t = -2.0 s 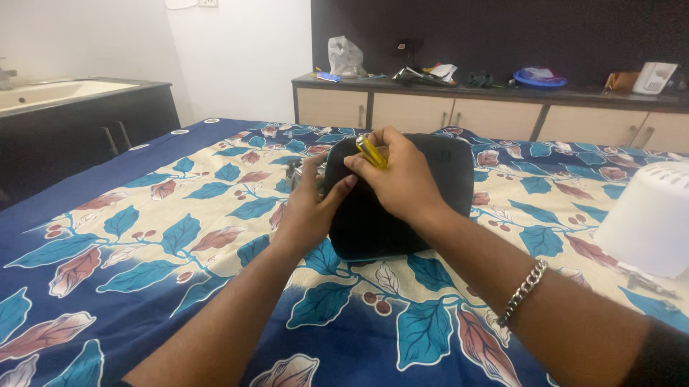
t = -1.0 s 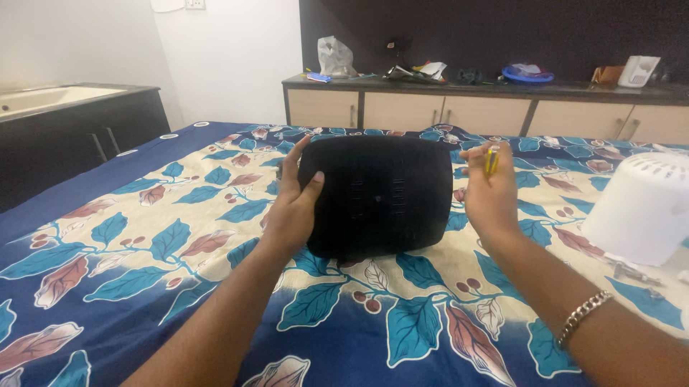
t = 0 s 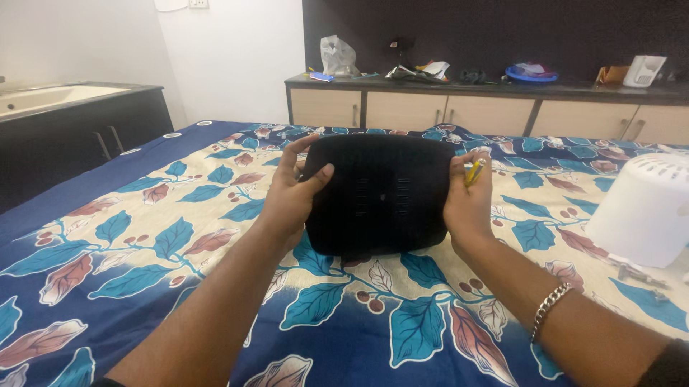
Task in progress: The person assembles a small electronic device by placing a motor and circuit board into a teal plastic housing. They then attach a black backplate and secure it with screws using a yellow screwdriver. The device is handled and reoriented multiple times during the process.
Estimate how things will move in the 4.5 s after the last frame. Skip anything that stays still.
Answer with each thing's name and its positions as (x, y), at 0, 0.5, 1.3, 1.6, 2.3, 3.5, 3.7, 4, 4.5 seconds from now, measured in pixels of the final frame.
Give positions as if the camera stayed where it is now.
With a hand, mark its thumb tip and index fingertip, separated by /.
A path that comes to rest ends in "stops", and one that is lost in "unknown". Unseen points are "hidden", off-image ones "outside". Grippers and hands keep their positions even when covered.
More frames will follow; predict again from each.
yellow screwdriver: (474, 172) (475, 177) (480, 179) (482, 185) (483, 185) (356, 149) (356, 146) (353, 146) (369, 145)
left hand: (331, 167)/(319, 136) (317, 146)/(320, 134) (332, 263)/(306, 179) (334, 253)/(319, 207) (332, 183)/(308, 139) (330, 188)/(313, 148) (329, 189)/(311, 149) (330, 189)/(314, 147) (331, 186)/(325, 151)
right hand: (458, 155)/(457, 163) (457, 163)/(455, 169) (463, 164)/(463, 169) (465, 172)/(465, 175) (462, 170)/(463, 173) (325, 163)/(324, 160) (323, 161)/(326, 160) (321, 161)/(332, 167) (345, 140)/(349, 158)

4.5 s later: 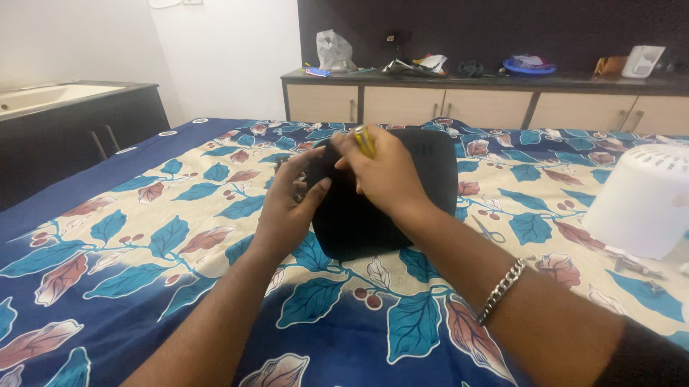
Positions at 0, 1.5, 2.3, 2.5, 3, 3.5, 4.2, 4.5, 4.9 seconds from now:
yellow screwdriver: (365, 142) (337, 166) (346, 165) (341, 162) (335, 170) (327, 159) (328, 159) (328, 157) (331, 169)
left hand: (327, 183)/(321, 149) (323, 164)/(314, 141) (322, 166)/(316, 137) (325, 166)/(316, 138) (321, 166)/(315, 142) (319, 166)/(313, 143) (318, 170)/(311, 145) (319, 165)/(310, 147) (314, 177)/(311, 141)
right hand: (340, 137)/(345, 155) (327, 171)/(316, 145) (334, 175)/(335, 155) (332, 171)/(330, 143) (339, 178)/(324, 140) (345, 173)/(324, 142) (323, 180)/(305, 163) (328, 177)/(302, 160) (320, 183)/(311, 169)

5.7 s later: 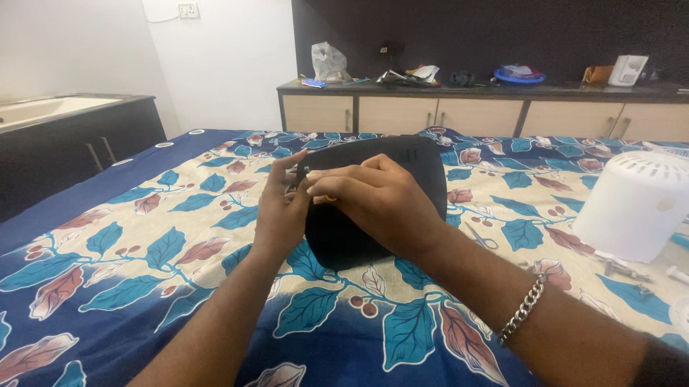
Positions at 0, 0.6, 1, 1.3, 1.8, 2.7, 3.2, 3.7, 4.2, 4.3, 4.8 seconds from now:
yellow screwdriver: (329, 197) (323, 189) (320, 185) (316, 180) (321, 177) (524, 203) (536, 243) (503, 209) (460, 148) stops
left hand: (311, 178)/(302, 153) (314, 181)/(309, 151) (316, 183)/(309, 149) (312, 184)/(309, 150) (314, 181)/(305, 152) (338, 177)/(318, 135) (431, 201)/(436, 175) (417, 167)/(412, 142) stops
right hand: (325, 197)/(316, 188) (314, 184)/(306, 170) (321, 192)/(299, 171) (311, 191)/(306, 173) (309, 190)/(324, 171) (496, 214)/(499, 209) (521, 259)/(528, 265) (481, 222)/(483, 224) (431, 154)/(430, 156) (429, 153)/(429, 158) (424, 149)/(431, 157)

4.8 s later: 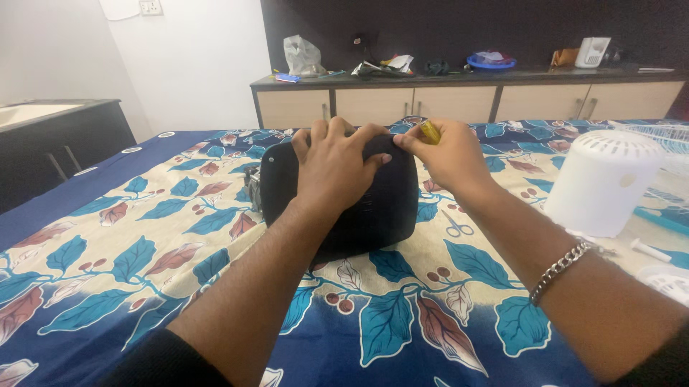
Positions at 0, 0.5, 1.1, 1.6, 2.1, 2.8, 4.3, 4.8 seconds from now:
yellow screwdriver: (428, 132) (426, 140) (439, 148) (466, 158) (447, 177) (439, 166) (420, 146) hidden
left hand: (385, 159)/(382, 131) (385, 158)/(382, 131) (392, 160)/(383, 132) (405, 150)/(409, 137) (403, 151)/(406, 138) stops
right hand: (395, 139)/(403, 147) (398, 135)/(395, 142) (415, 133)/(408, 146) (466, 138)/(450, 154) (423, 167)/(436, 162) (416, 163)/(423, 152) (412, 157)/(408, 127) (412, 164)/(410, 147)

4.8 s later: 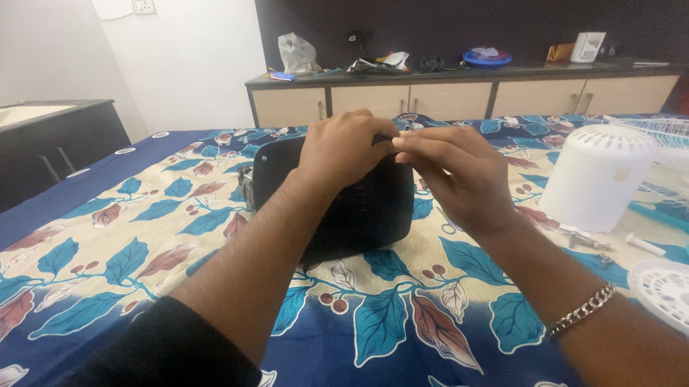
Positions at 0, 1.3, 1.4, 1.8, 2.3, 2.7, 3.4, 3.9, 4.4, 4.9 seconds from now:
yellow screwdriver: hidden hidden (404, 144) (410, 143) (418, 141) (410, 142) (419, 145) (417, 147) (412, 150) (422, 142)
right hand: (401, 161)/(398, 143) (392, 157)/(390, 138) (396, 159)/(394, 134) (409, 154)/(403, 138) (434, 151)/(422, 124) (410, 159)/(413, 140) (415, 159)/(430, 138) (413, 157)/(415, 124) (411, 162)/(408, 133) (412, 152)/(418, 130)

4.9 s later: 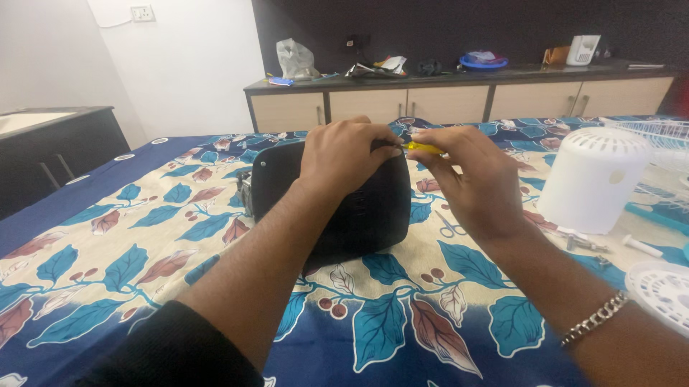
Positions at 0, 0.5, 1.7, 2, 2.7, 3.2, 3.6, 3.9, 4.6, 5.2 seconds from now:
yellow screwdriver: (423, 148) (421, 153) (411, 151) (424, 149) (408, 148) (413, 146) (401, 141) (419, 142) (412, 150) (410, 145)
left hand: (397, 153)/(391, 144) (389, 164)/(368, 141) (385, 165)/(369, 143) (385, 166)/(366, 147) (386, 165)/(368, 145) (384, 158)/(376, 133) (391, 153)/(383, 136) (392, 155)/(385, 137) (392, 156)/(388, 138) (389, 157)/(372, 145)
right hand: (413, 158)/(419, 136) (427, 164)/(433, 153) (415, 155)/(420, 165) (433, 139)/(419, 155) (422, 157)/(413, 148) (421, 156)/(432, 148) (426, 144)/(400, 137) (430, 150)/(414, 135) (420, 146)/(424, 165) (426, 158)/(431, 146)

